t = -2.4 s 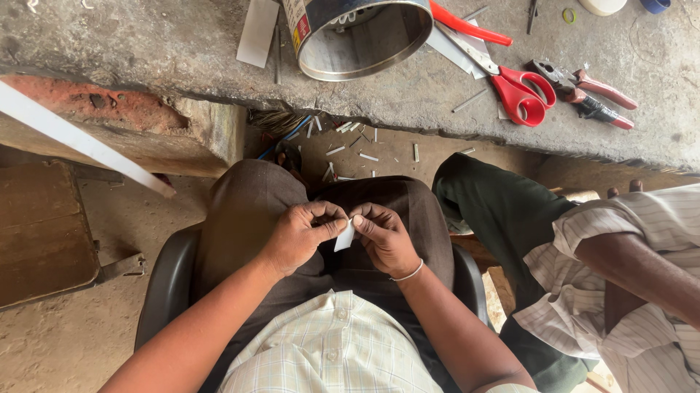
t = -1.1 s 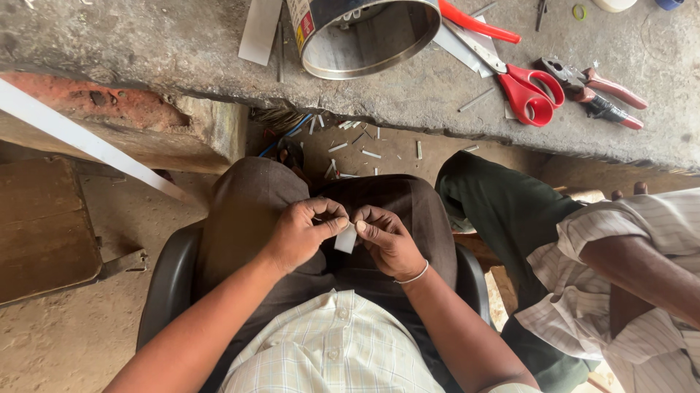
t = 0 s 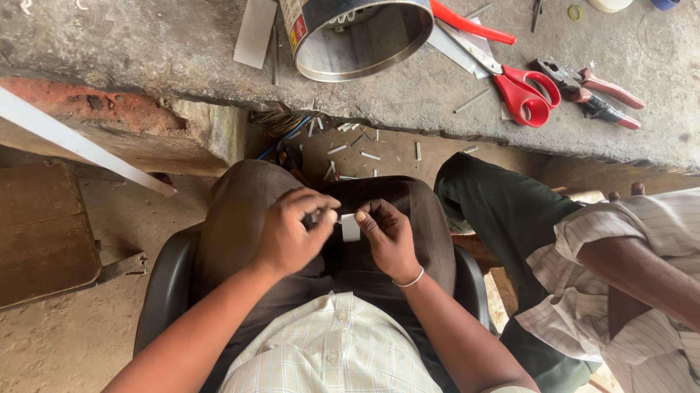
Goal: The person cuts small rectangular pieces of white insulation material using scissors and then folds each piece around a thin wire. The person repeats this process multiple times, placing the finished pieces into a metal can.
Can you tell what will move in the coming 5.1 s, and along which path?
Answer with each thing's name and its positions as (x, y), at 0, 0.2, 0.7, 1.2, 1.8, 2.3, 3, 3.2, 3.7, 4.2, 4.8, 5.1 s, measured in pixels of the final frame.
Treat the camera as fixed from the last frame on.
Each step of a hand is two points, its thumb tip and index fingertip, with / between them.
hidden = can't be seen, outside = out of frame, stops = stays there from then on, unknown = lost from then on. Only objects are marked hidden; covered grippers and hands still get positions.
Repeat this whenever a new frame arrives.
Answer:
small white insulation piece: (350, 227) (346, 229) (340, 227) (343, 226) (345, 227) (342, 238) stops
left hand: (333, 211)/(334, 204) (340, 224)/(338, 219) (334, 220)/(330, 217) (344, 217)/(341, 214) (343, 224)/(338, 222) (342, 220)/(339, 212) (345, 221)/(340, 221) (342, 217)/(335, 214) (339, 216)/(340, 211) (342, 221)/(342, 211) stops
right hand: (357, 215)/(357, 217) (351, 221)/(355, 222) (347, 225)/(350, 224) (357, 217)/(354, 215) (351, 226)/(353, 221) (348, 219)/(349, 212) (352, 223)/(351, 226) (351, 218)/(346, 220) (350, 221)/(349, 216) stops

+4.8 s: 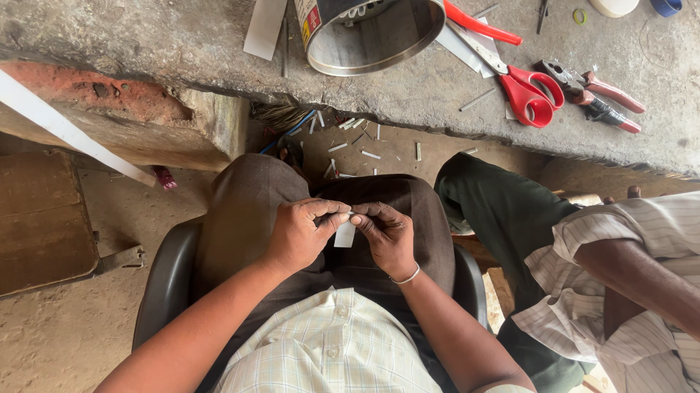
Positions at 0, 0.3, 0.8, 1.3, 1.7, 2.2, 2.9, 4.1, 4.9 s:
small white insulation piece: (345, 233) (344, 235) (344, 214) (343, 202) (346, 204) (348, 209) (341, 212) (326, 206) (328, 212)
left hand: (347, 214)/(346, 207) (347, 216)/(344, 209) (336, 203)/(335, 202) (326, 193)/(323, 191) (327, 198)/(327, 196) (336, 204)/(344, 190) (339, 211)/(338, 200) (311, 203)/(318, 191) (335, 216)/(332, 206)
right hand: (353, 220)/(352, 212) (352, 220)/(352, 218) (349, 221)/(348, 211) (360, 213)/(362, 196) (355, 214)/(366, 190) (349, 221)/(355, 201) (341, 232)/(350, 214) (327, 224)/(322, 188) (351, 220)/(348, 210)

